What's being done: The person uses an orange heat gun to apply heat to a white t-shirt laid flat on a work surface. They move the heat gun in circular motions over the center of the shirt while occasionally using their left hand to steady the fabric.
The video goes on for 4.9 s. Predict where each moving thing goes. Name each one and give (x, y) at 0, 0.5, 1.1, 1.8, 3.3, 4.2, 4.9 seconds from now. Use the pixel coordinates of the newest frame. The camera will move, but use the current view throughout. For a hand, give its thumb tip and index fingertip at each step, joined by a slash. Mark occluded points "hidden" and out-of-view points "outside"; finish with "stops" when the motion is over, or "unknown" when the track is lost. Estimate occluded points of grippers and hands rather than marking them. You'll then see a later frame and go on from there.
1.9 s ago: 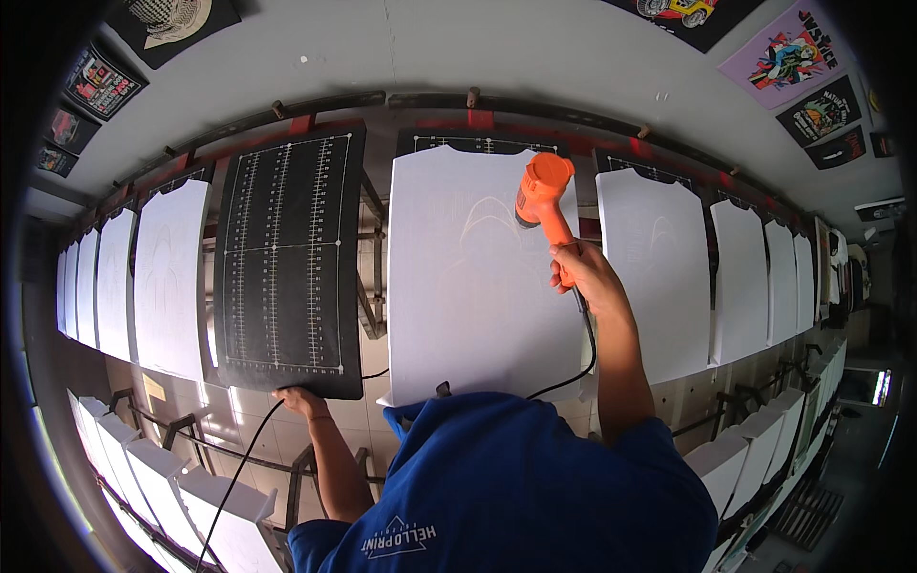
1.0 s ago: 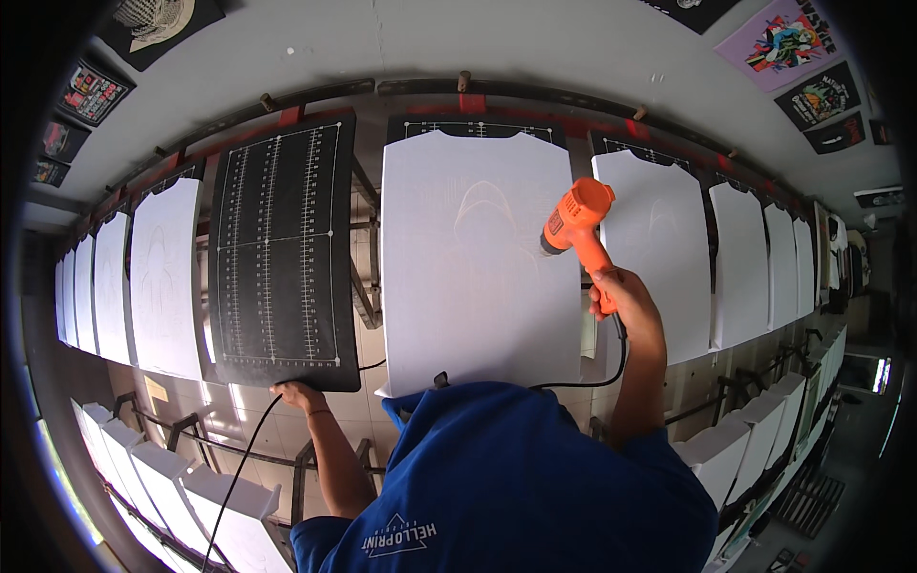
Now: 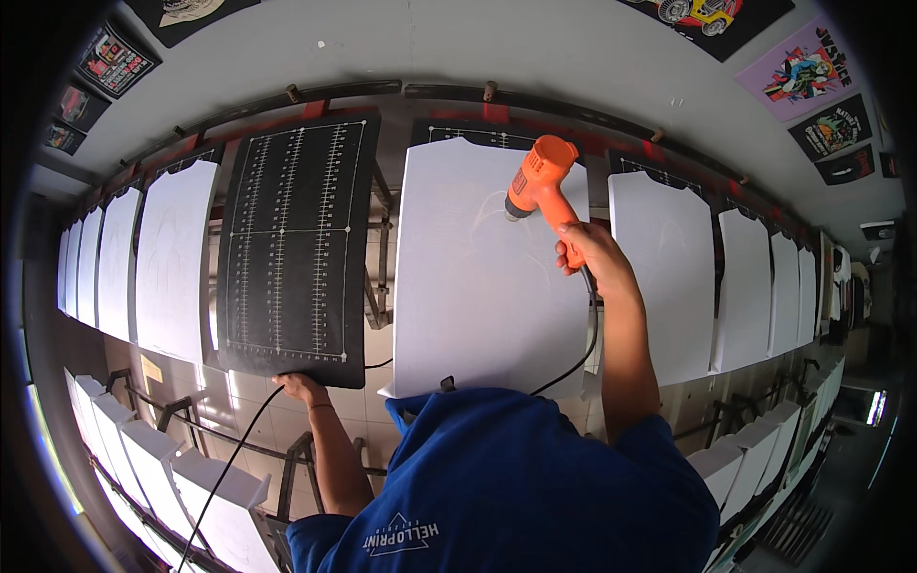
orange heat gun: (545, 183) (487, 217) (452, 232) (519, 241) (602, 269) (561, 267) (467, 267)
right hand: (560, 228)/(556, 240) (521, 261)/(519, 272) (470, 291)/(474, 302) (533, 295)/(529, 303) (597, 310)/(588, 318) (568, 321)/(560, 327) (482, 326)/(478, 331)

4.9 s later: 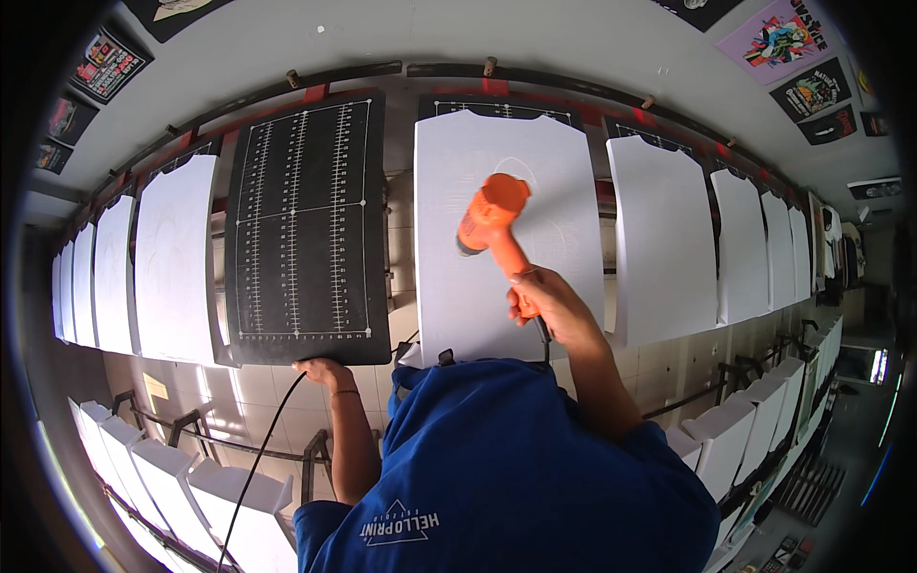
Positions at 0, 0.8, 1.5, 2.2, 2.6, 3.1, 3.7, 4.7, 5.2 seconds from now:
orange heat gun: (494, 221) (622, 237) (487, 242) (598, 245) (487, 246) (526, 245) (620, 257) (620, 284) (611, 273)
right hand: (516, 276)/(509, 284) (629, 278)/(618, 287) (521, 293)/(516, 302) (614, 292)/(605, 299) (521, 296)/(518, 305) (555, 297)/(548, 304) (632, 301)/(620, 310) (625, 330)/(616, 339) (614, 322)/(606, 330)

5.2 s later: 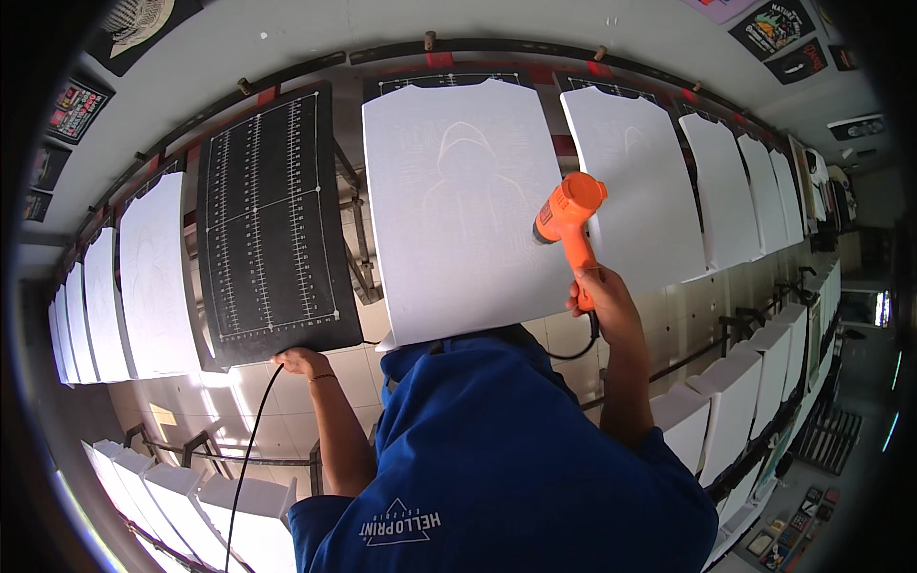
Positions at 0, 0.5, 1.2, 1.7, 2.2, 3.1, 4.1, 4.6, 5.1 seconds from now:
orange heat gun: (570, 216) (544, 216) (569, 243) (539, 205) (533, 218) (521, 238) (474, 254) (460, 217) (441, 257)
right hand: (580, 267)/(575, 278) (565, 268)/(559, 278) (590, 294)/(585, 303) (567, 252)/(562, 264) (559, 272)/(554, 283) (564, 286)/(557, 290) (525, 293)/(523, 299) (499, 276)/(495, 281) (492, 302)/(492, 306)

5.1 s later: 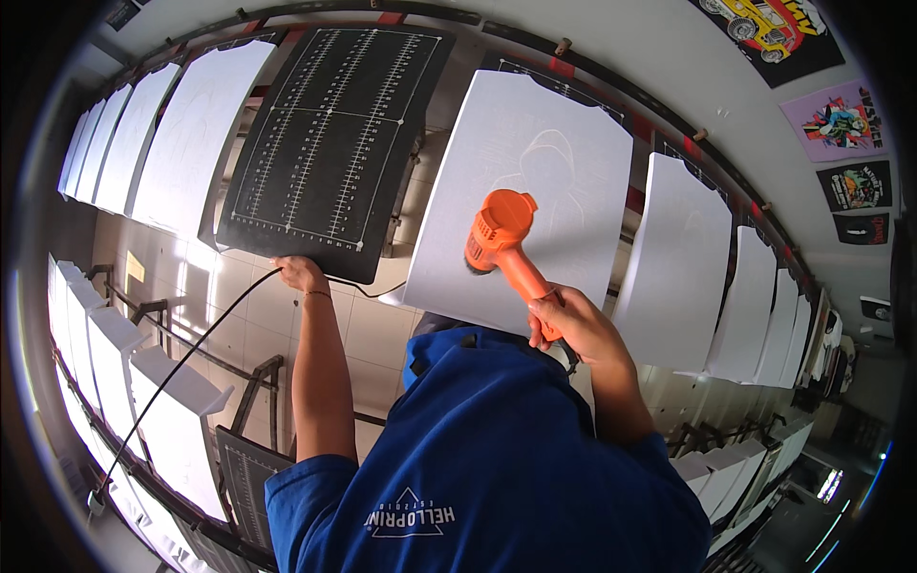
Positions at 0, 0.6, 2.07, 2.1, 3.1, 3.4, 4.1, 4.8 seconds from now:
orange heat gun: (502, 238) (475, 228) (520, 150) (520, 152) (566, 189) (588, 216) (625, 232) (744, 310)
left hand: (271, 257)/(291, 254) (270, 257)/(291, 257) (270, 258)/(295, 251) (269, 257)/(294, 250) (273, 258)/(286, 257) (277, 257)/(284, 253) (267, 255)/(284, 249) (358, 376)/(383, 364)
right hand: (531, 301)/(524, 306) (508, 296)/(500, 298) (524, 212)/(519, 220) (525, 215)/(520, 222) (577, 249)/(568, 259) (586, 275)/(577, 285) (609, 291)/(603, 291) (738, 353)/(732, 350)

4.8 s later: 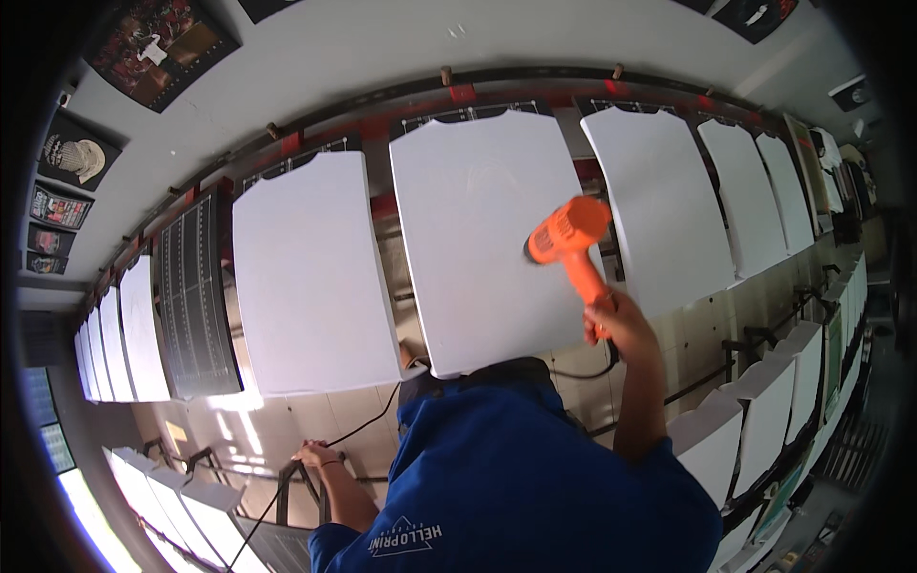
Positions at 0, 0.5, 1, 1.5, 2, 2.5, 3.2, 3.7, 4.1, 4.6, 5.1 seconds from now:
orange heat gun: (567, 239) (487, 107) (478, 117) (469, 121) (460, 130) (460, 148) (426, 133) (453, 121) (434, 160) (428, 177) (474, 151)
left hand: (287, 451)/(303, 437) (342, 403)/(363, 392) (311, 401)/(319, 389) (319, 392)/(316, 394) (315, 391)/(318, 389) (315, 392)/(320, 385) (318, 393)/(322, 386) (318, 392)/(322, 385) (317, 390)/(323, 383) (314, 390)/(319, 384) (316, 390)/(316, 388)
right hand: (587, 304)/(585, 302) (531, 136)/(518, 156) (501, 146)/(505, 160) (496, 143)/(497, 158) (489, 157)/(496, 169) (496, 176)/(503, 188) (460, 160)/(466, 172) (476, 150)/(485, 164) (474, 190)/(480, 200) (471, 207)/(477, 217) (506, 191)/(510, 200)

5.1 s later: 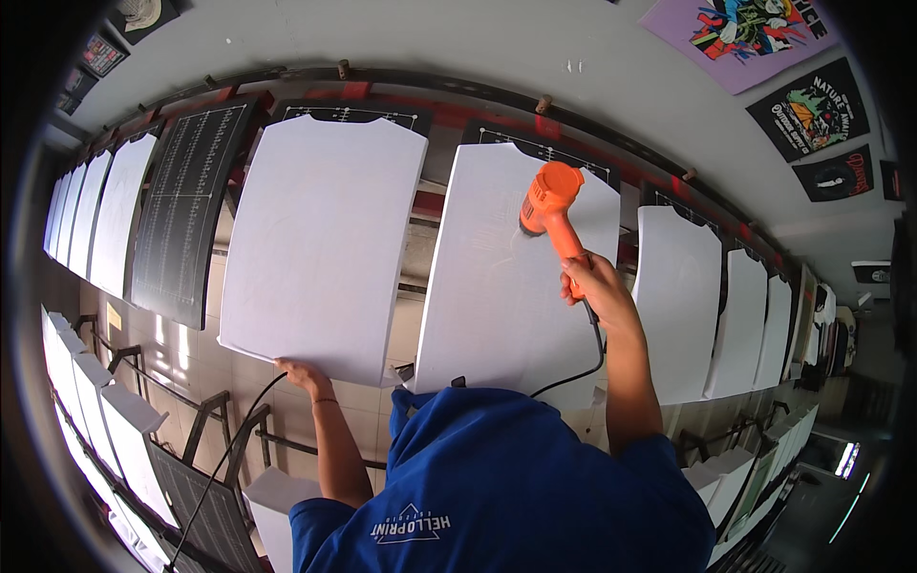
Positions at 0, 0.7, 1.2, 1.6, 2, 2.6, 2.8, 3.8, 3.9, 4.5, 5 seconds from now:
orange heat gun: (550, 206) (571, 178) (580, 189) (597, 204) (607, 188) (610, 202) (625, 201) (628, 221) (635, 225) (614, 238) (605, 224)
right hand: (564, 262)/(561, 269) (583, 226)/(578, 235) (593, 234)/(587, 242) (613, 248)/(606, 256) (615, 230)/(608, 238) (627, 241)/(620, 251) (630, 243)/(623, 251) (640, 261)/(631, 269) (639, 266)/(631, 274) (631, 283)/(621, 291) (613, 274)/(605, 282)

